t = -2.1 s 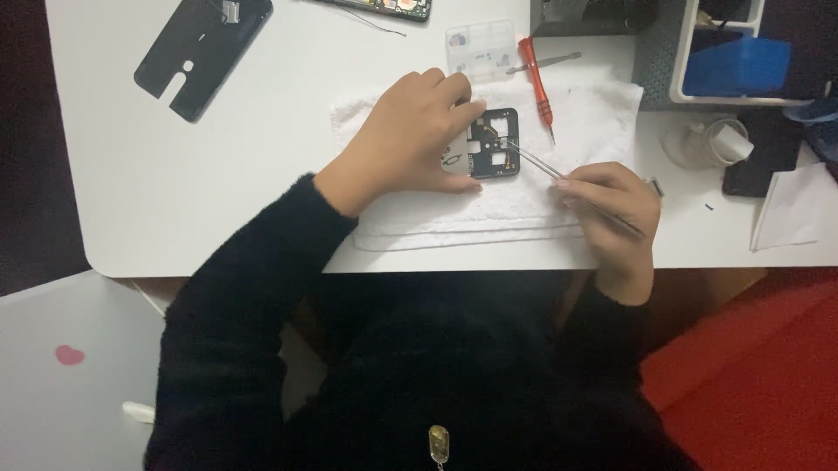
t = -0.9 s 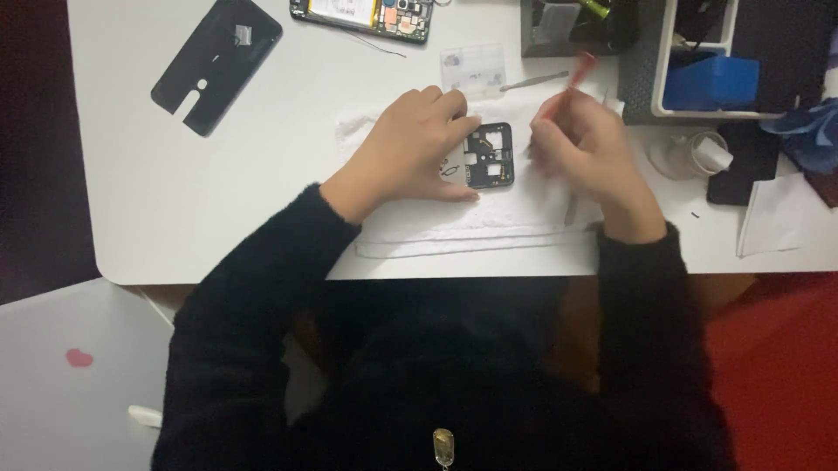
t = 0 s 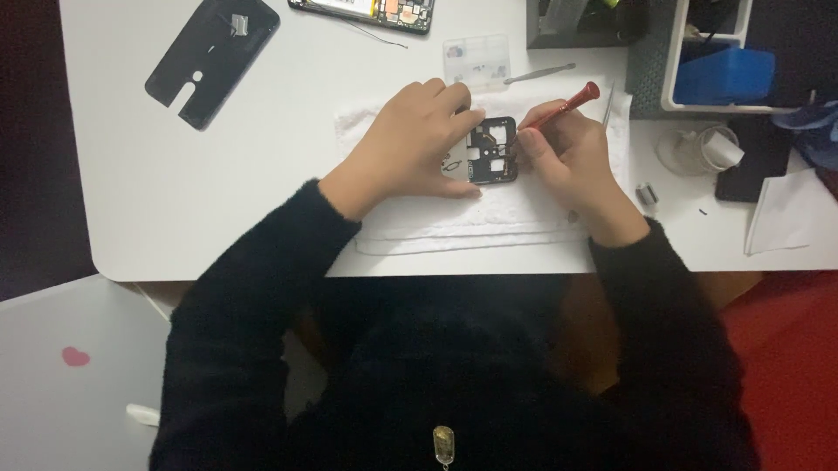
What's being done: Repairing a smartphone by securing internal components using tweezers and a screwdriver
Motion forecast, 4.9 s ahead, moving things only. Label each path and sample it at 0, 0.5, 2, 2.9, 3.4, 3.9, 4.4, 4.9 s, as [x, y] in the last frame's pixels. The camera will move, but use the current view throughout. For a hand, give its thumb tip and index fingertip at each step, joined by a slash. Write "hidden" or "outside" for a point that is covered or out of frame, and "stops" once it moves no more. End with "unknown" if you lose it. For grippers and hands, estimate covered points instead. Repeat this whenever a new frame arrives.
red precision screwdriver: [555, 113] [554, 117] [554, 125] stops

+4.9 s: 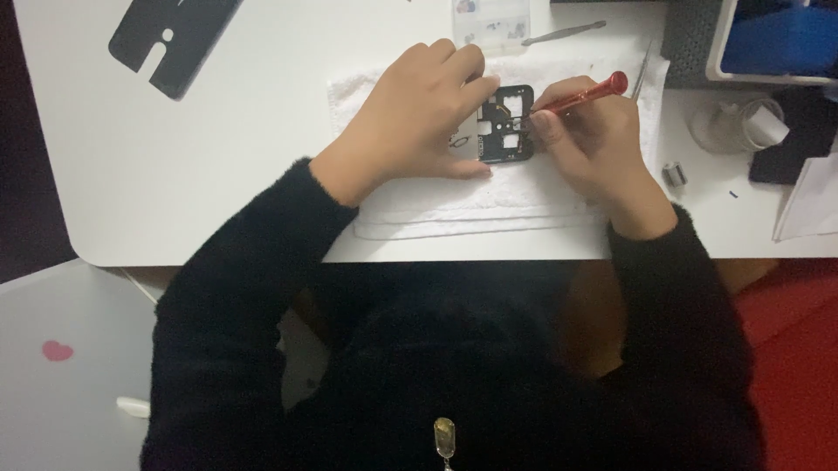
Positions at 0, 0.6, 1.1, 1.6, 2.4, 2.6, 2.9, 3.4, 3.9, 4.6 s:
red precision screwdriver: [576, 101] [571, 103] [562, 98] hidden hidden hidden hidden hidden hidden [574, 130]
left hand: [487, 170]/[479, 97] [488, 172]/[485, 90] [571, 103]/[575, 112] [554, 121]/[557, 112] [521, 118]/[535, 131] [540, 129]/[552, 128] [529, 110]/[525, 140] [530, 108]/[536, 130] [491, 28]/[502, 3] [460, 143]/[465, 141]
right hand: [538, 111]/[536, 113] [534, 112]/[537, 112] [525, 115]/[551, 105] [529, 100]/[575, 108] [516, 113]/[542, 89] [555, 92]/[557, 101] [526, 100]/[550, 101] [515, 102]/[574, 109] [507, 65]/[589, 109] [588, 69]/[627, 113]

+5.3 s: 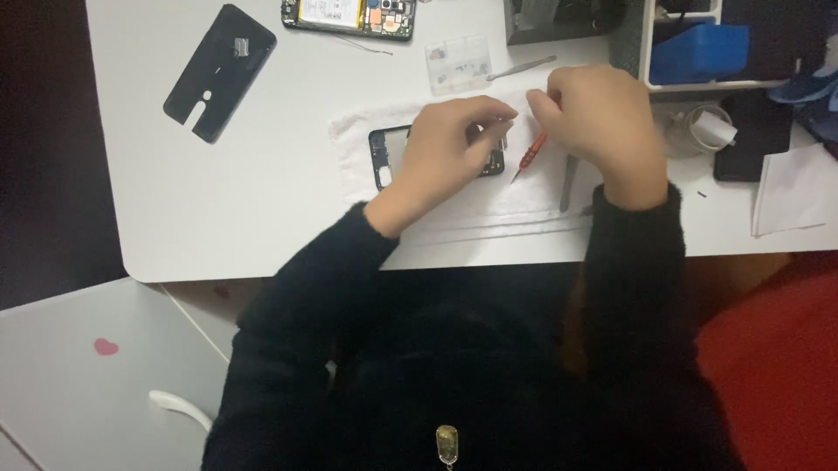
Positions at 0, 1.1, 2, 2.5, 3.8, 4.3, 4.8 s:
red precision screwdriver: [536, 147] [534, 145] [535, 135] [551, 132] [532, 141] stops
left hand: [507, 122]/[516, 123] [491, 152]/[506, 135] [470, 119]/[486, 107] [488, 160]/[481, 124] [493, 177]/[475, 131] [495, 170]/[485, 153] [496, 172]/[483, 159]
right hand: [543, 96]/[568, 123] [537, 98]/[561, 116] [519, 106]/[535, 116] [544, 107]/[549, 128] [522, 135]/[517, 136] [534, 129]/[522, 138] [525, 135]/[521, 139]

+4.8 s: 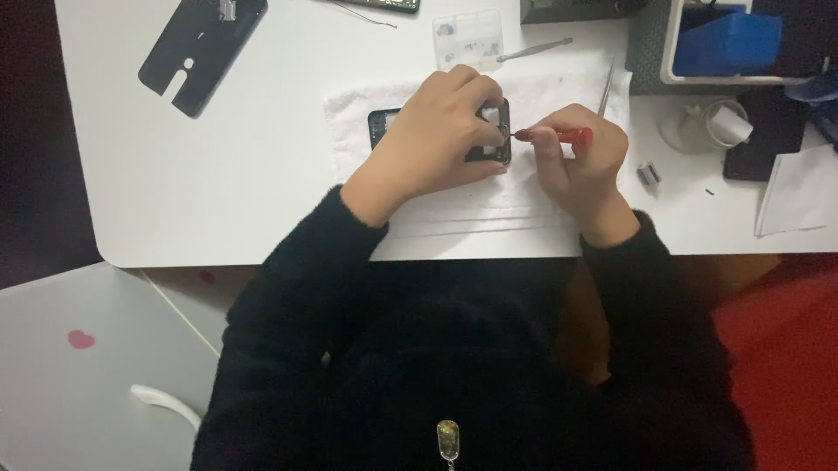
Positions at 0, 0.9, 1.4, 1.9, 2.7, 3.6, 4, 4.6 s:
red precision screwdriver: [550, 135] [549, 134] [562, 112] [561, 106] [565, 104] [562, 114] [566, 117] [570, 116]
left hand: [503, 164]/[490, 150] [506, 148]/[483, 131] [509, 154]/[482, 142] [504, 148]/[479, 149] [503, 154]/[492, 136] [502, 149]/[489, 128] [494, 138]/[484, 131] [495, 123]/[476, 138]
right hand: [539, 126]/[532, 130] [542, 124]/[530, 130] [569, 90]/[559, 103] [564, 81]/[562, 97] [575, 81]/[580, 89] [562, 94]/[568, 100] [568, 97]/[572, 104] [577, 95]/[579, 101]

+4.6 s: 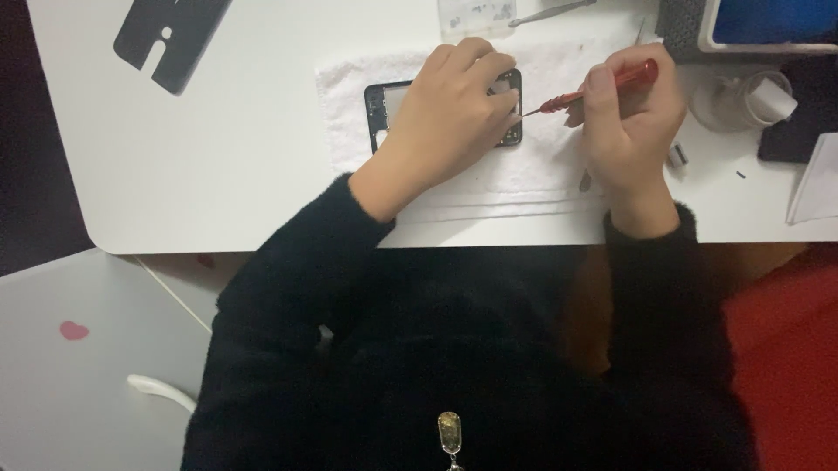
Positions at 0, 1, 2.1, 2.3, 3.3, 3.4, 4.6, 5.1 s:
red precision screwdriver: [591, 92] [589, 94] [544, 102] [552, 89] [588, 124] [582, 127] [561, 139] [561, 139]
clear plastic screw box: [477, 13] [477, 13] [477, 13] [477, 13] [477, 13] [477, 13] [469, 5] [461, 5]
left hand: [506, 98]/[484, 115] [491, 89]/[483, 102] [499, 94]/[492, 106] [512, 104]/[495, 106] [451, 39]/outside [457, 31]/outside outside/[453, 17] outside/[453, 11]
right hand: [600, 67]/[602, 73] [583, 74]/[589, 83] [529, 109]/[536, 109] [536, 94]/[545, 95] [577, 77]/[602, 122] [572, 73]/[600, 129] [490, 37]/[482, 31] [487, 34]/[487, 29]

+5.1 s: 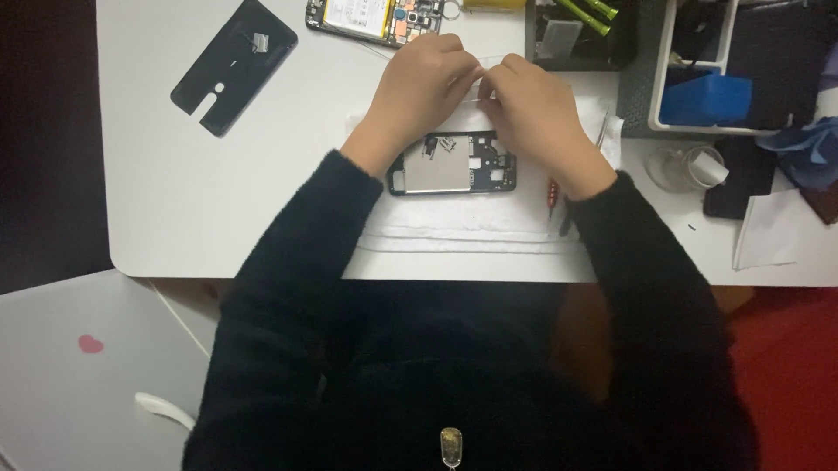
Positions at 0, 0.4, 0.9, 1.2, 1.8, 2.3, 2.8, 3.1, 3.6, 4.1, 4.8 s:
metal tweezers: [598, 141] [598, 141] [598, 141] [598, 141] [580, 186] [586, 183] [584, 188] [624, 208] [611, 185] stops
left hand: [477, 69]/[463, 82] [477, 69]/[466, 81] [481, 70]/[469, 78] [481, 69]/[470, 80] [482, 82]/[476, 82] [475, 74]/[466, 83] [478, 91]/[476, 80] stops
right hand: [488, 101]/[488, 97] [484, 100]/[489, 103] [507, 88]/[510, 95] [542, 146]/[544, 151] [579, 142]/[583, 160] [610, 156]/[589, 140] [588, 165]/[616, 163] [591, 182]/[580, 163] [581, 170]/[570, 174] stops

